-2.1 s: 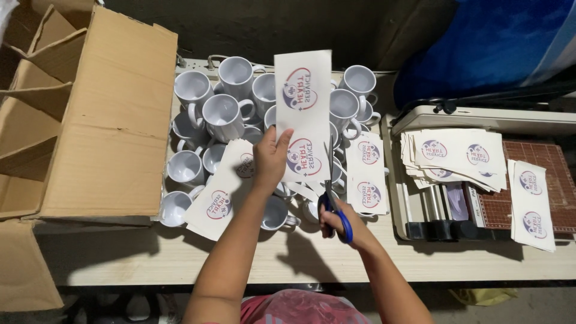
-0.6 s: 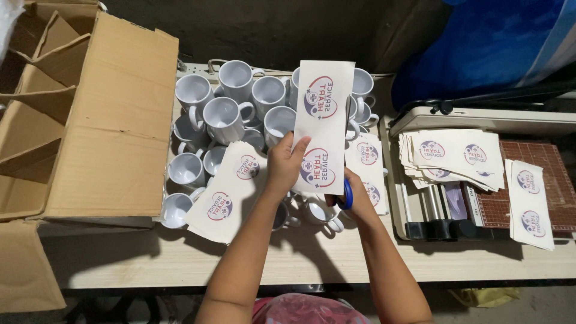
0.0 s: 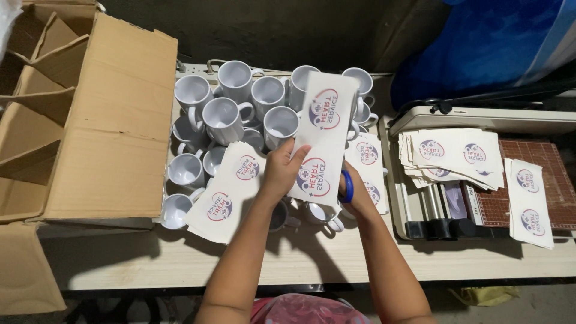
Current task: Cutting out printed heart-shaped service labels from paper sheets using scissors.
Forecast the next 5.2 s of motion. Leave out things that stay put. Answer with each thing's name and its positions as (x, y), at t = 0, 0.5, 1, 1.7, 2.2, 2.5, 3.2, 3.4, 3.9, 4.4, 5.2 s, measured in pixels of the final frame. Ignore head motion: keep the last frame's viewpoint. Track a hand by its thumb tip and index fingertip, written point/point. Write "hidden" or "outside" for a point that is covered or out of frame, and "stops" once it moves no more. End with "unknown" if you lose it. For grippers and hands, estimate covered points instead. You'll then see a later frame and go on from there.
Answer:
blue-handled scissors: (345, 173) (341, 171) (370, 117) (363, 141) (335, 177) (337, 173) (339, 167) (340, 167) (342, 167) (365, 146) (330, 195)
paper sheet with two Heart Service logos: (322, 139) (316, 149) (299, 166) (286, 129) (282, 123) (286, 125) (290, 132) (291, 135) (289, 135) (317, 134) (311, 108)
left hand: (307, 147)/(309, 143) (305, 156)/(306, 157) (287, 161)/(293, 159) (300, 138)/(304, 144) (294, 131)/(298, 140) (297, 132)/(301, 149) (300, 139)/(296, 170) (299, 141)/(295, 172) (298, 147)/(293, 173) (311, 154)/(312, 153) (293, 122)/(288, 130)
right hand: (328, 170)/(323, 157) (327, 171)/(322, 165) (349, 142)/(348, 140) (339, 158)/(340, 157) (335, 204)/(322, 193) (332, 198)/(326, 197) (330, 191)/(328, 192) (334, 191)/(327, 191) (339, 188)/(331, 194) (333, 171)/(339, 168) (322, 224)/(315, 210)

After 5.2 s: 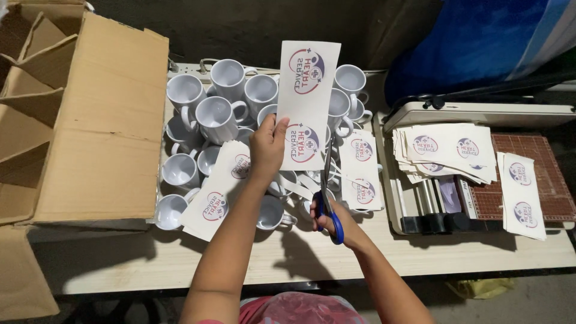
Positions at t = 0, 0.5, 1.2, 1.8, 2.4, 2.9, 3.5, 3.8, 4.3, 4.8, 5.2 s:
blue-handled scissors: (326, 192) (327, 186) (335, 179) (338, 182) (339, 175) (342, 168) (339, 157) (367, 141) (434, 134) (404, 164) (387, 157)
paper sheet with two Heart Service logos: (305, 105) (310, 109) (314, 121) (320, 131) (319, 139) (322, 147) (312, 156) (311, 177) (372, 145) (381, 169) (364, 168)
left hand: (287, 119)/(282, 128) (291, 123)/(286, 133) (296, 133)/(295, 140) (302, 141)/(301, 145) (304, 150)/(303, 152) (305, 155)/(300, 164) (296, 161)/(297, 166) (292, 173)/(294, 177) (348, 168)/(347, 165) (371, 181)/(364, 186) (341, 183)/(344, 176)
right hand: (319, 221)/(311, 208) (320, 212)/(317, 209) (318, 193)/(319, 198) (322, 183)/(321, 187) (324, 176)/(318, 170) (327, 170)/(321, 160) (326, 168)/(321, 170) (347, 160)/(343, 155) (403, 147)/(408, 144) (393, 171)/(399, 169) (380, 169)/(388, 165)

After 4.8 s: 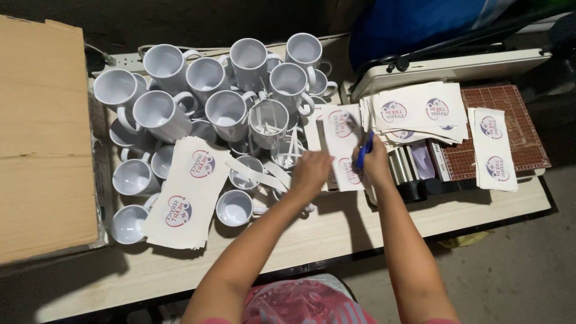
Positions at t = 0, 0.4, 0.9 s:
blue-handled scissors: (366, 140) (350, 133) (352, 132)
paper sheet with two Heart Service logos: (345, 147) (328, 148) (328, 148)
left hand: (334, 161)/(329, 167) (304, 168)/(307, 160) (275, 169)/(277, 160)

